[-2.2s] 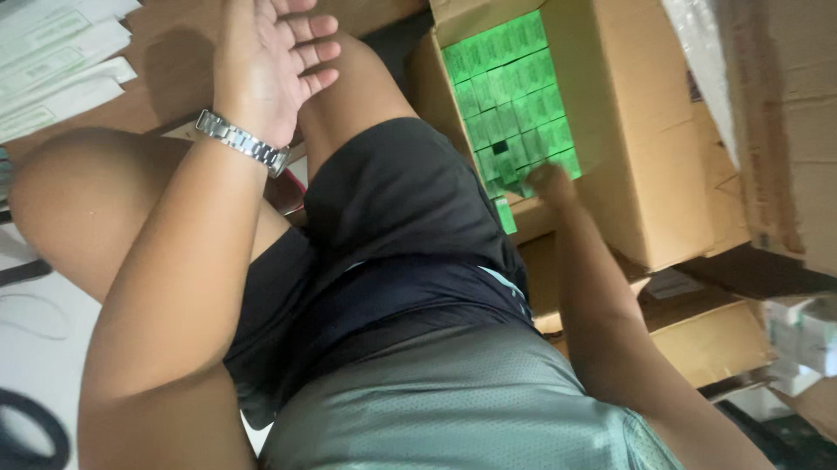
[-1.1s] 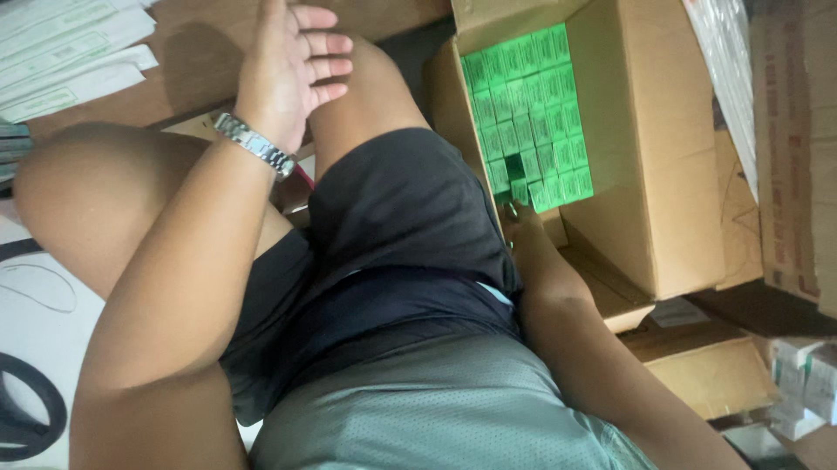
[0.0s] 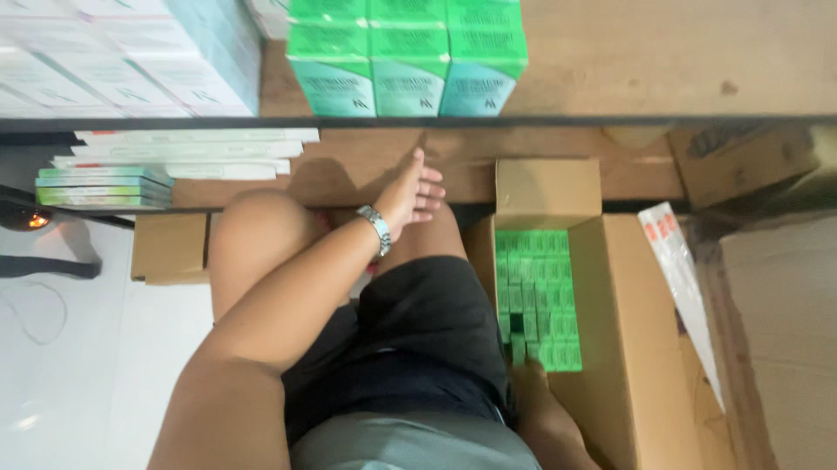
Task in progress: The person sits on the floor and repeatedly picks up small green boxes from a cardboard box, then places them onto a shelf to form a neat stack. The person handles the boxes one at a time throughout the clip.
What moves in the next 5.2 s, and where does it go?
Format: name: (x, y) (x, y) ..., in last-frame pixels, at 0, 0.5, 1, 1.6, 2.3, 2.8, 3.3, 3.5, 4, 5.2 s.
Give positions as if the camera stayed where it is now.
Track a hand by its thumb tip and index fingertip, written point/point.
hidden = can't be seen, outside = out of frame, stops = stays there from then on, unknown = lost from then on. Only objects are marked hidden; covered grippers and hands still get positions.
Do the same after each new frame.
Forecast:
small green ceftriaxone box: (518, 352) (545, 354) (463, 204) (405, 171) (390, 169) (400, 175) (397, 168) (395, 167) (398, 172) outside
left hand: (417, 154)/(440, 181) (460, 172)/(458, 173) (459, 164)/(459, 141) (412, 137)/(390, 135) (388, 134)/(398, 140) (395, 135)/(405, 141) (393, 137)/(398, 142) (391, 140)/(398, 149) (385, 138)/(404, 149) (402, 137)/(431, 156)
right hand: (530, 337)/(519, 335) (588, 315)/(572, 313) (492, 209)/(482, 190) (409, 207)/(409, 166) (382, 201)/(393, 159) (409, 197)/(403, 167) (386, 186)/(387, 152) (388, 184)/(387, 151) (383, 198)/(372, 163) outside

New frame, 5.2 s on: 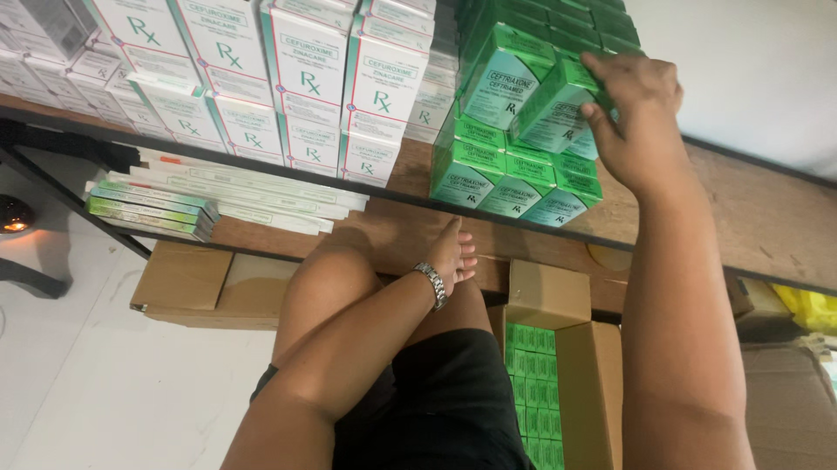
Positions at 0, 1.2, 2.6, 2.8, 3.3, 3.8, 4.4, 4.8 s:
small green ceftriaxone box: hidden hidden hidden hidden outside (482, 464) (487, 454) (502, 465)
left hand: (457, 218)/(471, 237) (459, 218)/(473, 238) (450, 235)/(459, 257) (457, 263)/(461, 282) (477, 294)/(475, 295) (469, 295)/(466, 293) (477, 289)/(468, 286) (487, 288)/(476, 283)
right hand: (585, 111)/(587, 64) (580, 101)/(572, 56) (613, 225)/(689, 209) (611, 332)/(621, 338) outside/(489, 464) (510, 430)/(497, 436) (505, 425)/(487, 423) (504, 458)/(496, 457)

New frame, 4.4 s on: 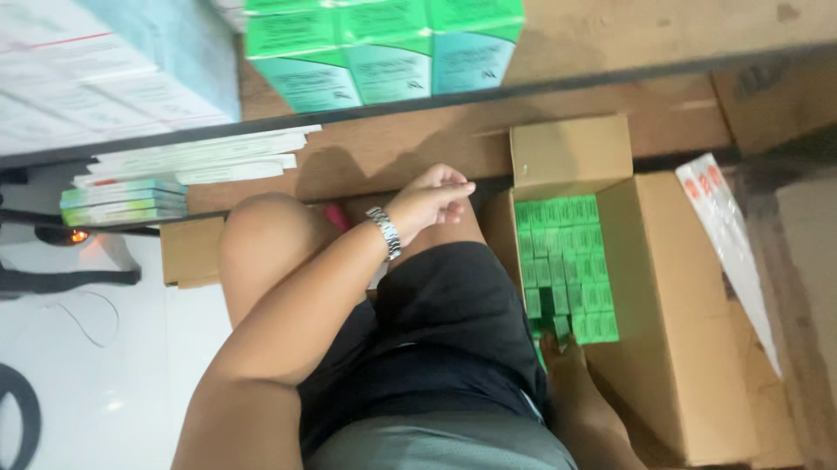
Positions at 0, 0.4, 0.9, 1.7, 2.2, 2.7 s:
small green ceftriaxone box: (547, 347) (564, 357) (527, 179) (455, 185) (454, 171) outside
left hand: (469, 184)/(463, 182) (477, 180)/(470, 176) (514, 258)/(501, 150) (457, 194)/(456, 146) (477, 198)/(418, 119) (480, 212)/(462, 117)
right hand: (564, 317)/(545, 316) (564, 350)/(558, 349) (574, 196)/(561, 180) (471, 215)/(489, 176) (463, 197)/(491, 148) outside

